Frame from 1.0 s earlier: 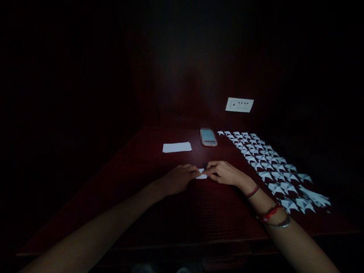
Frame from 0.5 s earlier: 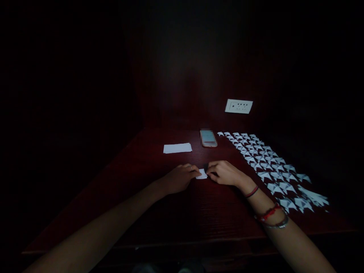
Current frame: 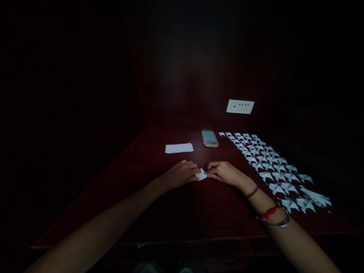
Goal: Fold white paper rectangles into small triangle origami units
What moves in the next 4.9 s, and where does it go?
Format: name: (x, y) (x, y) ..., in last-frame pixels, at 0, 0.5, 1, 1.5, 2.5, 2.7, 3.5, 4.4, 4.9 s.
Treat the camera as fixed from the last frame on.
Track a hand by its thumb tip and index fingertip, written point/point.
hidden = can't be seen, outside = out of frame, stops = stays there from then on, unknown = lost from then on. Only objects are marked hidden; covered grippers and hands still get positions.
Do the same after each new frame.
left hand: (199, 179)/(201, 173) (199, 174)/(198, 176) (198, 169)/(201, 167) (198, 170)/(201, 170) (195, 170)/(198, 170) (195, 181)/(201, 178) stops
right hand: (209, 176)/(205, 176) (208, 176)/(205, 175) (209, 167)/(207, 170) (206, 173)/(202, 168) (209, 169)/(203, 165) (212, 172)/(204, 173) (207, 179)/(203, 180) (208, 173)/(206, 176) (207, 174)/(206, 175)

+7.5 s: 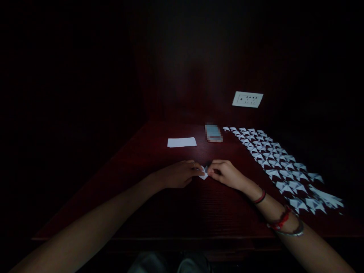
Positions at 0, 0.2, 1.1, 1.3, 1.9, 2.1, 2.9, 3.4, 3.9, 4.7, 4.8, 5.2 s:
left hand: (193, 177)/(208, 175) (192, 177)/(207, 176) (193, 176)/(207, 174) (193, 177)/(207, 175) (192, 176)/(208, 175) (193, 175)/(208, 176) (196, 179)/(208, 176) (200, 183)/(206, 174) (201, 186)/(206, 174) (200, 189)/(209, 179) (200, 189)/(209, 178) (202, 185)/(210, 175)

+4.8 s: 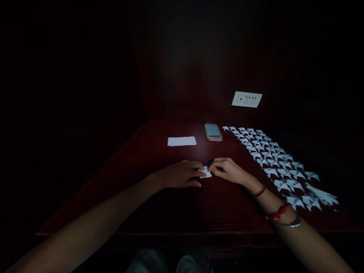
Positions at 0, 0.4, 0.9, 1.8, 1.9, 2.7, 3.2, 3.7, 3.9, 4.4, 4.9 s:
left hand: (200, 186)/(209, 176) (202, 183)/(210, 173) (202, 181)/(210, 172) (201, 181)/(209, 170) (201, 181)/(209, 171) (201, 180)/(209, 172) stops

